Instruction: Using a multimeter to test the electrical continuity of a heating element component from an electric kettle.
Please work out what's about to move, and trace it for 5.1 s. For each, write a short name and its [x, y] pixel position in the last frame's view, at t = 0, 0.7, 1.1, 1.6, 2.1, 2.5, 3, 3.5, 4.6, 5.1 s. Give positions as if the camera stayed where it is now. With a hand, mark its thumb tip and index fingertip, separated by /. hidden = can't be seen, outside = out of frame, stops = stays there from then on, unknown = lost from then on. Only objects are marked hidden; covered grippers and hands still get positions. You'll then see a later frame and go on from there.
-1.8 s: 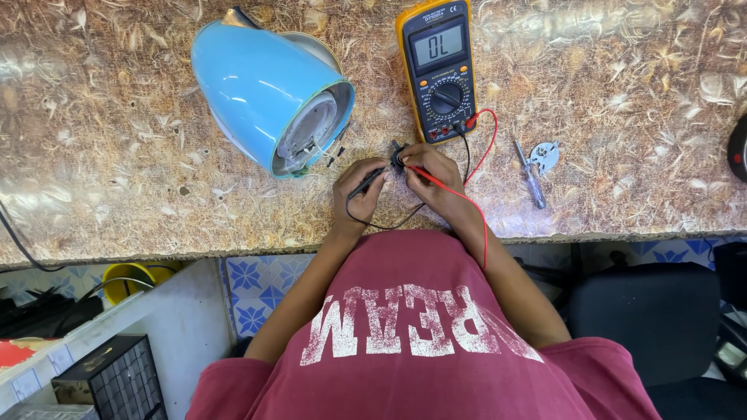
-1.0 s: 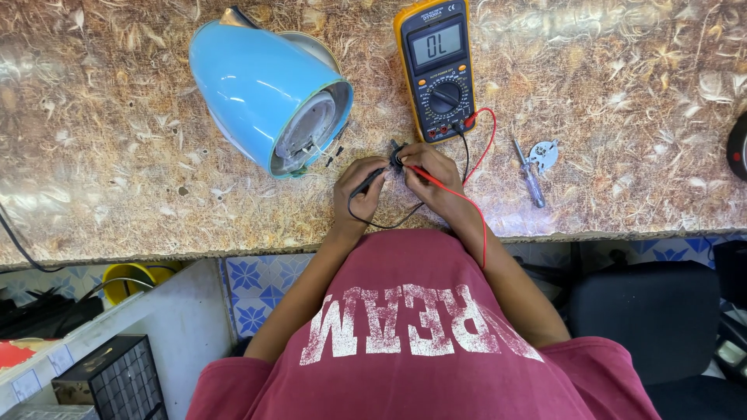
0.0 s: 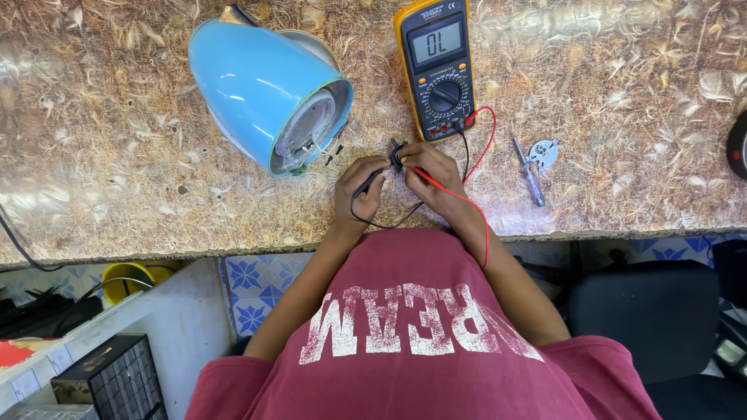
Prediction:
red multimeter probe: [426, 176] [428, 179] [430, 165] [444, 169] [438, 176] [436, 176] [430, 174] [425, 175] [425, 178] [432, 173]
right hand: [401, 165]/[401, 165] [402, 166]/[401, 167] [408, 163]/[410, 159] [421, 166]/[427, 163] [416, 169]/[418, 168] [415, 170]/[417, 168] [408, 166]/[411, 162] [400, 165]/[402, 161] [402, 166]/[401, 163] [411, 163]/[415, 161]

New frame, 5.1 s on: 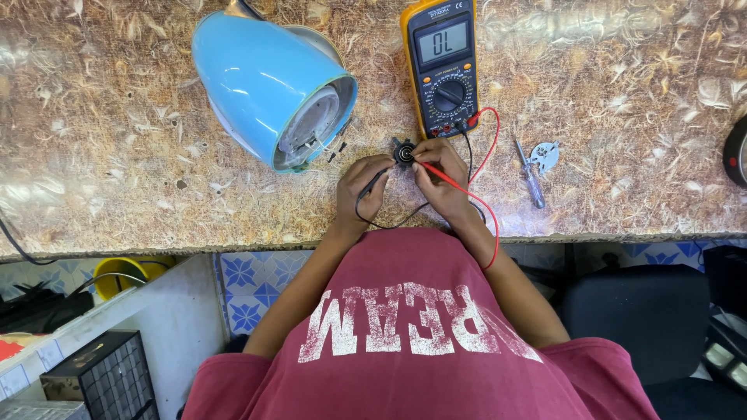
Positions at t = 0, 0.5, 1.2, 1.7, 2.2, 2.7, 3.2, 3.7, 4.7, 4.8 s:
red multimeter probe: [435, 171] [441, 172] [438, 170] [438, 170] [442, 172] [439, 175] [439, 175] [440, 176] [430, 190] [429, 189]
left hand: [386, 170]/[394, 161] [387, 170]/[394, 160] [398, 165]/[398, 157] [401, 163]/[401, 155] [399, 163]/[400, 155] [397, 165]/[400, 157] [397, 165]/[399, 157] [397, 164]/[399, 156] [392, 163]/[392, 157] [391, 161]/[391, 156]

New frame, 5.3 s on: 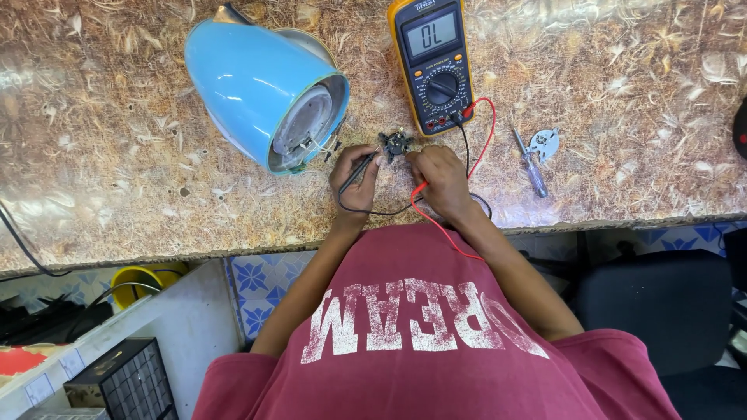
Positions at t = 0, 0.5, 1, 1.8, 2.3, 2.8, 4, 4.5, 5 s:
red multimeter probe: [419, 188] [454, 169] [448, 162] [443, 167] stops
black multimeter probe: [360, 168] [369, 171] [374, 169] [380, 169] [382, 162] [387, 161] stops
left hand: [375, 155]/[373, 148] [390, 161]/[388, 153] [397, 161]/[395, 152] [401, 160]/[400, 151] [402, 157]/[400, 147] [408, 155]/[404, 145] stops
right hand: [413, 163]/[418, 173] [459, 157]/[430, 157] [422, 154]/[426, 149] [418, 157]/[422, 156] stops

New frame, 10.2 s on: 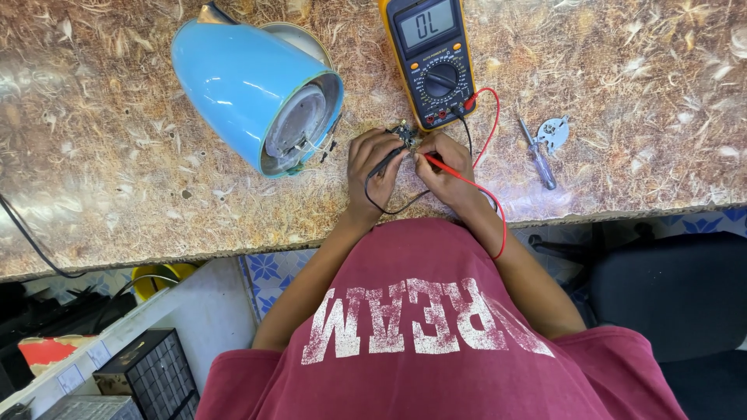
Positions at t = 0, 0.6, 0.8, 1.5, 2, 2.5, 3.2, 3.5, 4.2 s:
black multimeter probe: [385, 160] [385, 160] [382, 162] [370, 157] [374, 159] [383, 159] [384, 159] [384, 159] [376, 162]
left hand: [407, 151]/[404, 141] [408, 150]/[404, 143] [404, 151]/[401, 142] [392, 145]/[390, 138] [398, 149]/[396, 139] stops

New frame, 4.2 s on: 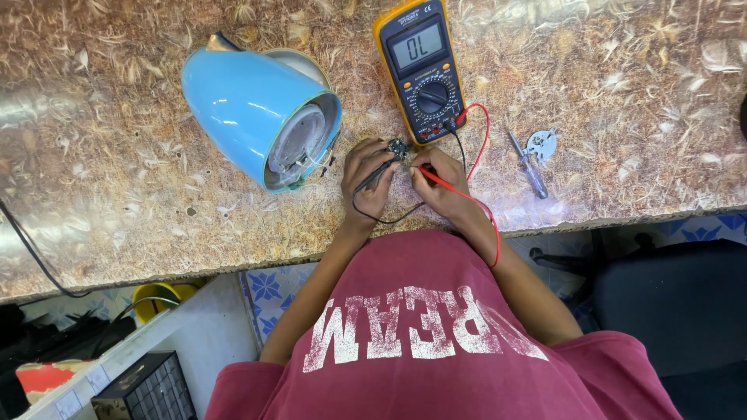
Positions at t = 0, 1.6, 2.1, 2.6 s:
small black kettle connector: [398, 149] [409, 152] [407, 151] [531, 126]
red multimeter probe: [434, 178] [416, 200] [416, 200] hidden
left hand: [396, 163]/[395, 152] [397, 190]/[408, 165] [408, 167]/[408, 134] [522, 138]/[540, 108]

